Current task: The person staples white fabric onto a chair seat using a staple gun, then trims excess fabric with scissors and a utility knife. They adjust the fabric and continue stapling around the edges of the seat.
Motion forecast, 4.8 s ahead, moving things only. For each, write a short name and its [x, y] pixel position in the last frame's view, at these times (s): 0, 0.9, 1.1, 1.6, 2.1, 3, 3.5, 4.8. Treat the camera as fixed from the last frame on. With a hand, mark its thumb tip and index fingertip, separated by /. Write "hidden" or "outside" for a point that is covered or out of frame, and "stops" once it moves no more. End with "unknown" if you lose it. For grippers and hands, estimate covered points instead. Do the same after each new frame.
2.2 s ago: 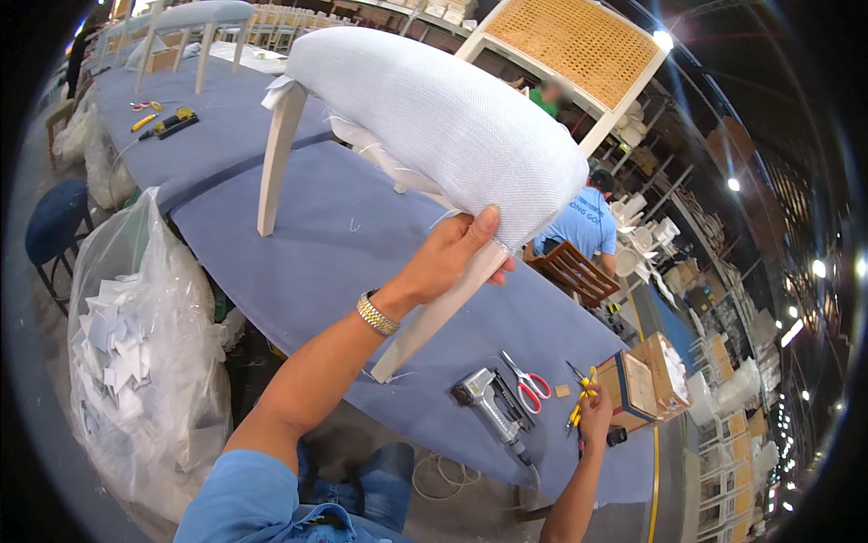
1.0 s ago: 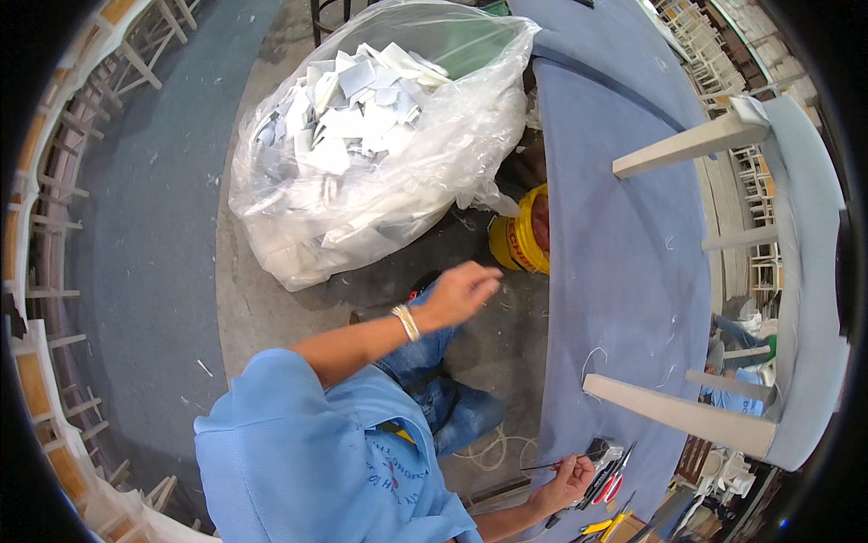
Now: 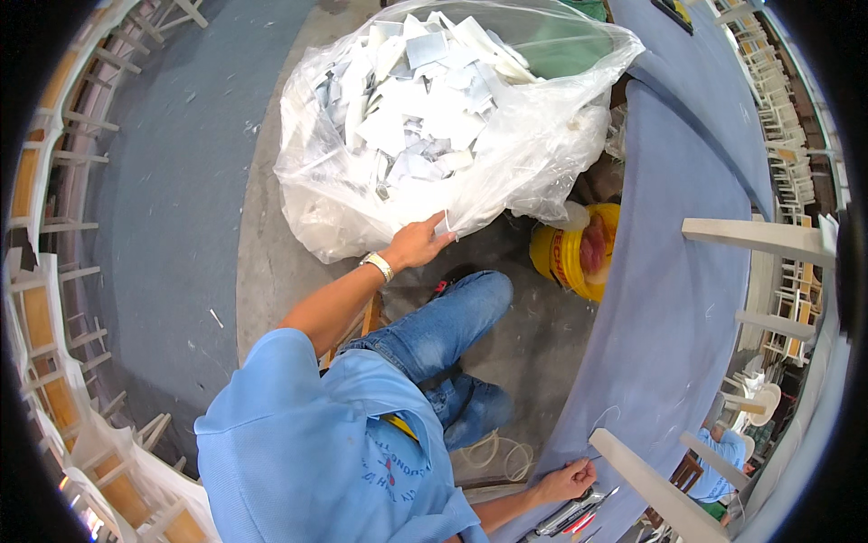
wooden chair with white upholstered seat: [825, 367] [825, 367] [825, 367] [825, 367] [825, 367] [801, 438] [803, 447] [803, 440]
thin metal tucking needle: [572, 466] hidden hidden [569, 466] [616, 501] outside outside outside
small wad of white stuffing: hidden hidden hidden [410, 175] [604, 461] [724, 538] outside outside
left hand: [454, 236]/[443, 213] [441, 143]/[439, 142] [446, 137]/[437, 140] [407, 166]/[411, 157] [601, 449]/[613, 444] [739, 527]/[731, 502] outside/[723, 523] outside/[724, 525]
right hand: [586, 461]/[585, 464] [585, 461]/[582, 464] [583, 462]/[582, 464] [584, 465]/[586, 463] [593, 468]/[608, 459] outside outside outside

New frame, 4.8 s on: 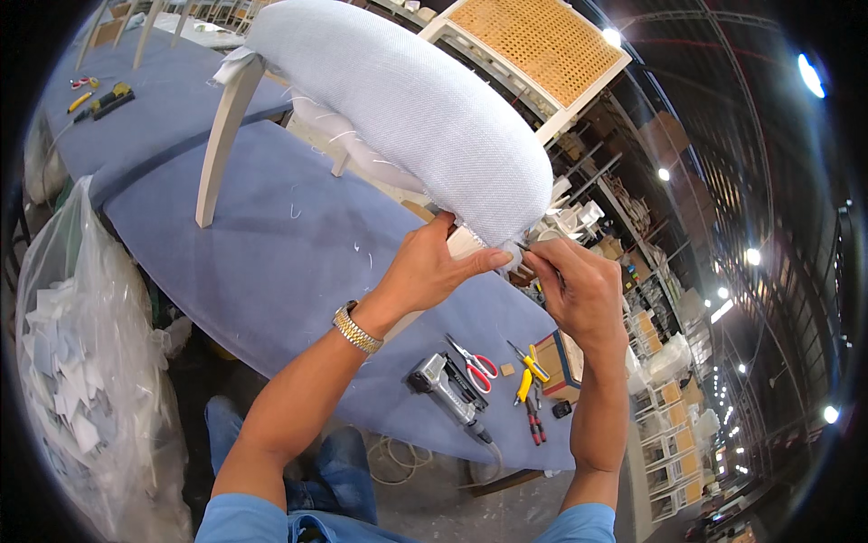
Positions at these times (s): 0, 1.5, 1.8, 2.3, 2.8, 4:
wooden chair with white upholstered seat: [407, 115] [410, 115] [414, 109] [413, 108] [416, 109] [429, 126]
thin metal tucking needle: [528, 250] [523, 261] [536, 272] [526, 258] [524, 277] [513, 260]
left hand: [504, 257]/[476, 223] [501, 257]/[472, 233] [495, 246]/[473, 236] [486, 232]/[472, 229] [486, 230]/[469, 236] [484, 222]/[459, 237]
right hand: [530, 258]/[538, 256] [530, 272]/[538, 270] [546, 288]/[552, 287] [530, 269]/[539, 267] [517, 279]/[524, 275] [524, 281]/[530, 284]

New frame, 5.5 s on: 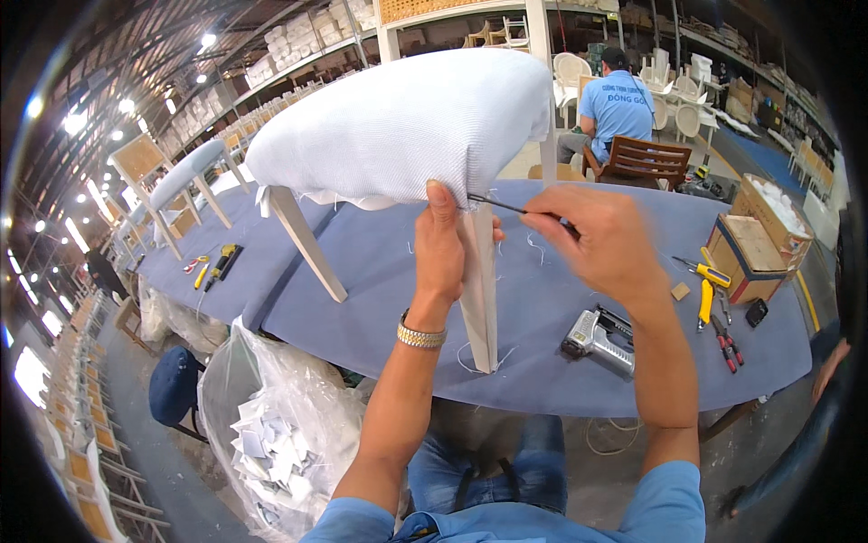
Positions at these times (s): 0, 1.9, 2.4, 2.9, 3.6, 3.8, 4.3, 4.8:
wooden chair with white upholstered seat: [407, 129] [430, 127] [430, 127] [430, 127] [396, 128] [402, 133] [396, 130] [400, 138]
thin metal tucking needle: [518, 210] [693, 309] [691, 315] [682, 326] stops
yellow and blue screwdriver: [709, 273] [709, 273] [709, 273] [709, 273] [726, 237] [725, 223] [432, 269] [416, 267]
right hand: [539, 224]/[543, 215] [696, 329]/[700, 323] [694, 331]/[696, 325] [689, 293]/[694, 285] [718, 253]/[727, 239] [722, 224]/[722, 204] [538, 242]/[527, 193] [513, 233]/[495, 195]

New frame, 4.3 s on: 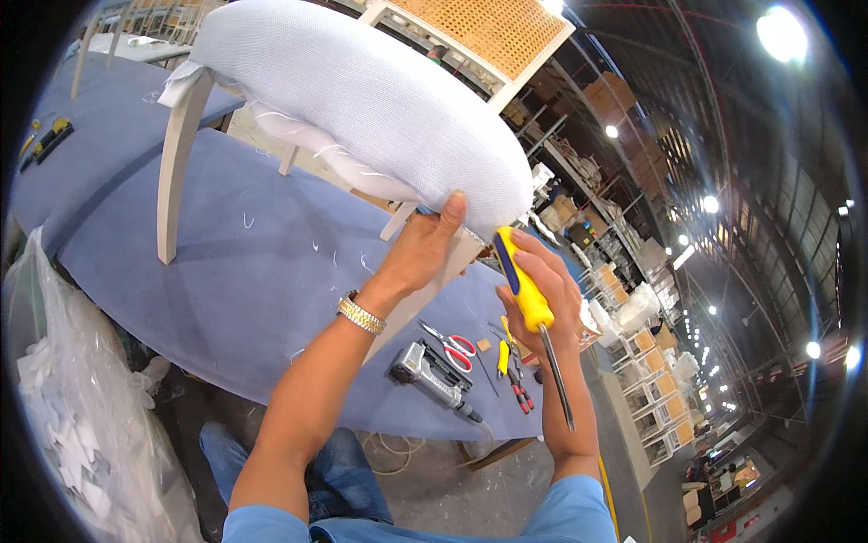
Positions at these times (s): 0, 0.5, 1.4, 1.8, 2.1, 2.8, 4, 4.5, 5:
wooden chair with white upholstered seat: [373, 109] [372, 119] [374, 115] [376, 99] [371, 98] [376, 107] [379, 98] [374, 122] [420, 144]
yellow and blue screwdriver: [532, 301] [501, 295] [560, 336] [473, 278] [482, 278] [485, 361] stops
left hand: [455, 197]/[472, 246] [458, 199]/[460, 236] [442, 192]/[464, 240] [434, 189]/[459, 234] [428, 194]/[448, 232] [388, 310]/[374, 268] [178, 81]/[172, 82] [263, 198]/[236, 172] [389, 293]/[340, 234]
right hand: [489, 286]/[520, 254] [466, 271]/[491, 241] [518, 314]/[560, 294] [470, 257]/[472, 235] [470, 248]/[480, 225] [483, 372]/[493, 360] [355, 283]/[411, 247] [427, 244]/[441, 238] [474, 315]/[481, 310]

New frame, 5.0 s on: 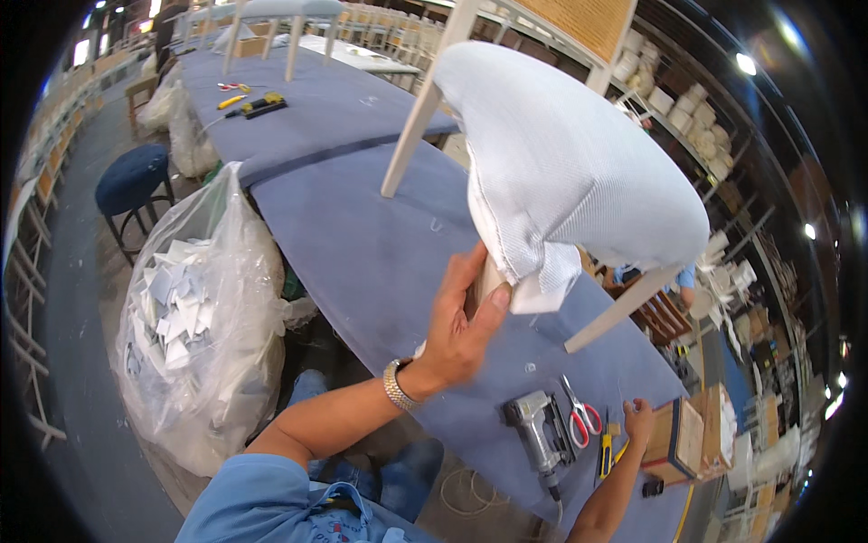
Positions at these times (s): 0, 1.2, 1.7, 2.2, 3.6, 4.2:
wooden chair with white upholstered seat: [563, 163] [655, 238] [640, 215] [678, 280] [638, 223] [635, 224]
red and white scissors: [579, 415] [579, 415] [579, 415] [579, 415] [561, 401] [571, 383]
yellow utility knife: [621, 451] [626, 455] [678, 434] [620, 458] [626, 473] [626, 473]
left hand: [510, 309]/[486, 240] [563, 353]/[569, 330] [607, 368]/[610, 343] [370, 460]/[511, 281] [656, 308]/[651, 296] [649, 311]/[647, 308]
right hand: [625, 403]/[635, 401] [620, 467]/[623, 452] [672, 433]/[682, 429] [614, 461]/[626, 458] [551, 389]/[545, 381] [563, 370]/[556, 370]

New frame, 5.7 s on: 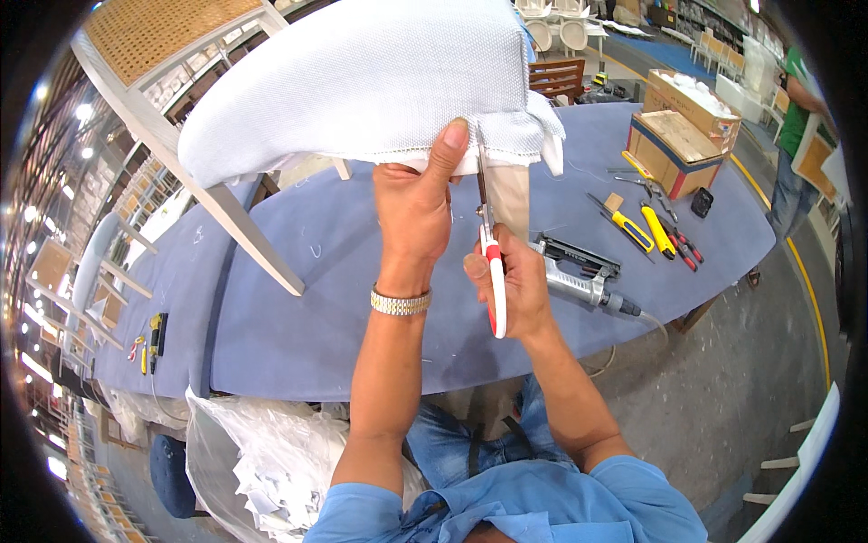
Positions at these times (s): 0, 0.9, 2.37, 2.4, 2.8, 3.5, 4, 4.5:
wooden chair with white upholstered seat: [373, 95] [363, 88] [200, 204] [205, 192] [186, 200] [177, 212] stops
red and white scissors: [490, 244] [617, 297] [573, 230] stops
yellow utility knife: [656, 231] [656, 231] [652, 217] [656, 219] [675, 188] [186, 295] [177, 289] [195, 275]
left hand: [455, 132]/[452, 117] [470, 163]/[448, 144] [206, 318]/[235, 309] [210, 306]/[237, 299] [211, 299]/[240, 309] [215, 291]/[236, 308] stops
right hand: [462, 257]/[481, 262] [595, 296]/[608, 295] [659, 225]/[669, 217] [661, 226]/[671, 218] [678, 176]/[674, 173] [241, 302]/[218, 252] [218, 278]/[199, 253] [233, 265]/[221, 237]

